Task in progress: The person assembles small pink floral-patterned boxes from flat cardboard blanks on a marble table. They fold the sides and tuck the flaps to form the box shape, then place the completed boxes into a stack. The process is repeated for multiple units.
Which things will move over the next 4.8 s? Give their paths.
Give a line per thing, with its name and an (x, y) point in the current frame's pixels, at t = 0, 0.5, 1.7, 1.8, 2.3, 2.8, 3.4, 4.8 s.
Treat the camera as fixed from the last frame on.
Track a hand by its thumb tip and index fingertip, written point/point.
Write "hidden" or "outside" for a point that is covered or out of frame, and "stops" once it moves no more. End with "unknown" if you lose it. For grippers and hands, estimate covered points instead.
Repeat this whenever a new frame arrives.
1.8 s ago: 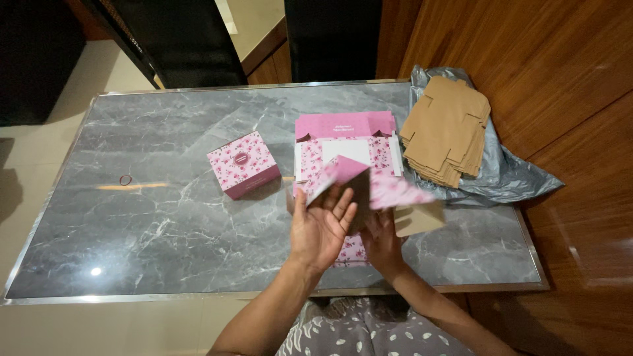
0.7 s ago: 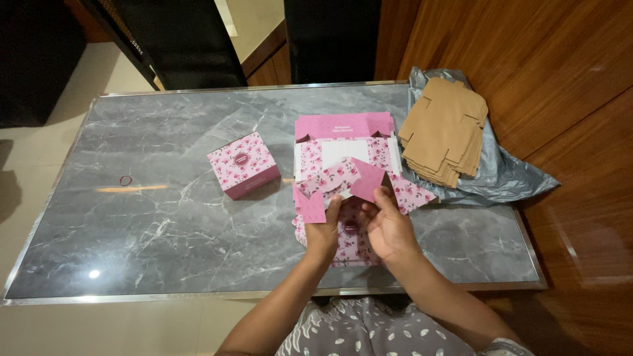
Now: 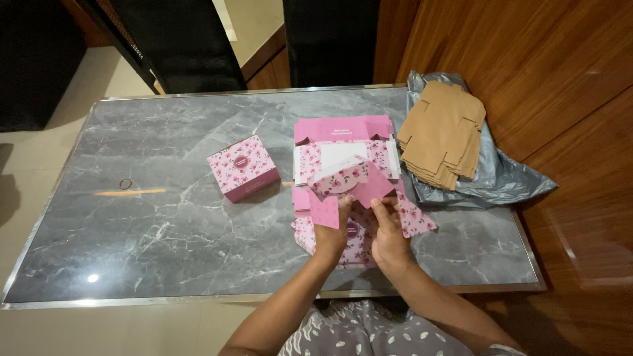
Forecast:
pink floral box: (354, 192) (355, 191) (353, 183) (353, 183) (354, 189) (379, 183) (353, 205) (352, 206)
left hand: (348, 201)/(350, 205) (356, 207)/(359, 214) (333, 203)/(328, 200) (335, 208)/(330, 201) (332, 209)/(341, 211) (337, 242)/(337, 241) (330, 228)/(313, 187) (317, 205)/(317, 209)
right hand: (377, 203)/(381, 201) (369, 205)/(370, 194) (363, 207)/(366, 193) (361, 207)/(363, 193) (357, 214)/(358, 207) (376, 215)/(370, 204) (388, 224)/(379, 208) (375, 217)/(387, 188)

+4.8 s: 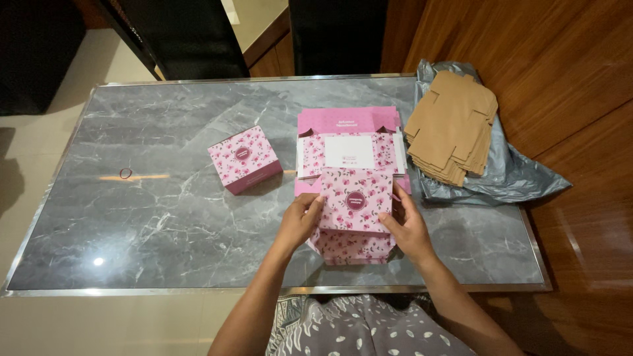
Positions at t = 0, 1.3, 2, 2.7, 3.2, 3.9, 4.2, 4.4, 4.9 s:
pink floral box: (356, 201) (339, 195) (340, 194) (346, 190) (348, 190) (351, 189) (350, 193) (345, 195) (306, 177)
left hand: (320, 200)/(321, 203) (322, 223)/(300, 175) (313, 221)/(299, 174) (323, 204)/(309, 166) (324, 201)/(310, 166) (330, 204)/(314, 170) (329, 204)/(313, 173) (325, 202)/(310, 175) (276, 193)/(263, 167)
right hand: (381, 213)/(393, 183) (369, 239)/(384, 220) (378, 224)/(392, 206) (375, 211)/(378, 197) (376, 212)/(381, 195) (381, 205)/(385, 189) (381, 205)/(387, 184) (374, 203)/(379, 186) (338, 165)/(341, 152)

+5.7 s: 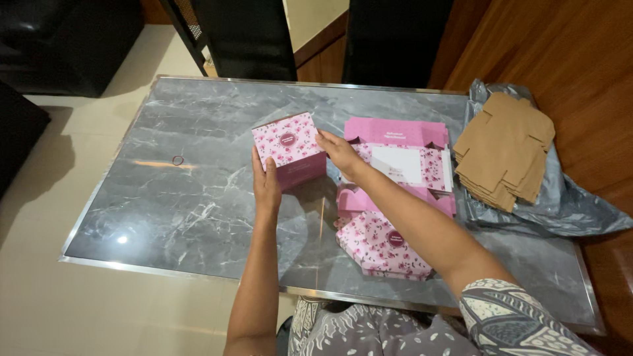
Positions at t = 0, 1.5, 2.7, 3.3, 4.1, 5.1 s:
pink floral cardboard box blank: (396, 189) (496, 155) (415, 175) (413, 173) (409, 200) (406, 199)
left hand: (269, 159)/(254, 146) (377, 246)/(375, 221) (389, 236)/(387, 231) (387, 235)/(386, 228) (359, 225)/(371, 227) (372, 229)/(363, 208)
right hand: (318, 136)/(311, 129) (532, 226)/(536, 204) (390, 280)/(400, 243) (402, 268)/(410, 236) (447, 265)/(448, 259) (407, 279)/(414, 242)

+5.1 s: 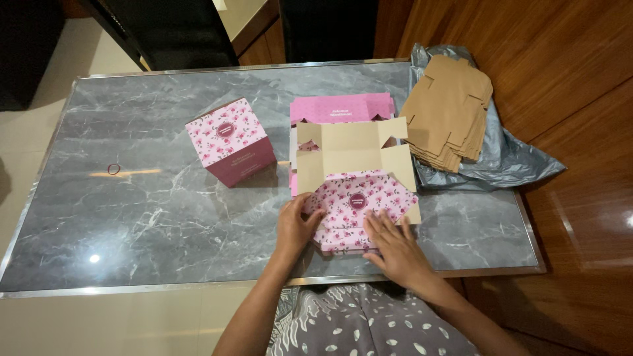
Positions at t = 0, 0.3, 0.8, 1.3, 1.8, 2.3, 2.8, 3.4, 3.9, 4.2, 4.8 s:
pink floral cardboard box blank: (354, 178) (358, 180) (354, 195) (342, 188) (341, 188) (342, 205) (348, 199) (348, 208) (347, 168) (351, 167) (347, 160)
left hand: (324, 213)/(311, 195) (314, 228)/(315, 224) (310, 210)/(294, 190) (354, 204)/(343, 168) (358, 205)/(335, 169) (292, 246)/(255, 208) (321, 247)/(301, 231) (307, 253)/(310, 248) (266, 194)/(256, 172) (318, 209)/(304, 184) (346, 210)/(348, 203)
right hand: (364, 256)/(366, 219) (391, 242)/(437, 207) (405, 231)/(402, 219) (380, 202)/(377, 203) (380, 204)/(380, 197) (391, 198)/(383, 192) (363, 169)/(359, 142) (360, 211)/(352, 190) (410, 180)/(405, 171) (408, 192)/(428, 171) (388, 232)/(390, 212)

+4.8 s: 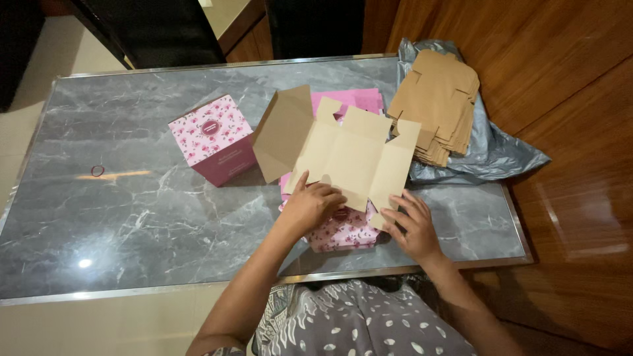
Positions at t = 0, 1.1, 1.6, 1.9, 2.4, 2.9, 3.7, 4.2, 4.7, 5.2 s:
pink floral cardboard box blank: (338, 156) (336, 164) (338, 156) (341, 155) (343, 158) (341, 176) (340, 185) (342, 184) (342, 181) (341, 177)
left hand: (338, 207)/(341, 200) (378, 200)/(374, 163) (350, 206)/(348, 165) (335, 192)/(331, 168) (354, 221)/(342, 188) (352, 240)/(345, 214) (329, 197)/(305, 161) (317, 172)/(307, 143) (330, 168)/(298, 130) (345, 162)/(321, 120)
right hand: (380, 228)/(383, 209) (387, 201)/(427, 167) (394, 210)/(394, 194) (377, 221)/(375, 207) (383, 204)/(431, 171) (375, 202)/(369, 189) (365, 199)/(354, 173) (358, 163)/(357, 155) (357, 163)/(364, 125) (346, 155)/(368, 106)

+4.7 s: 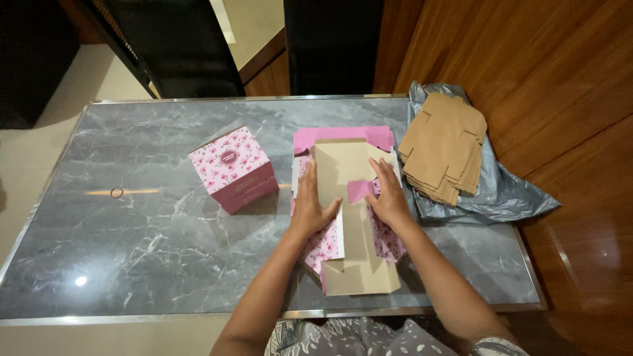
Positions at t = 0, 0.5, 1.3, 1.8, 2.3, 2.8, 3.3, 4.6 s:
pink floral cardboard box blank: (351, 213) (351, 208) (352, 211) (349, 201) (354, 200) (353, 204) (355, 196) (344, 214)
left hand: (340, 199)/(312, 162) (355, 195)/(334, 153) (350, 192)/(336, 157) (319, 184)/(307, 158) (326, 223)/(324, 210) (344, 219)/(339, 202) (355, 216)/(352, 219) (363, 247)/(364, 242)
right hand: (366, 196)/(374, 160) (356, 187)/(379, 143) (358, 153)/(351, 146) (413, 187)/(414, 174) (389, 275)/(394, 264) (397, 264)/(398, 260) (403, 242)/(411, 240) (408, 214)/(412, 200)

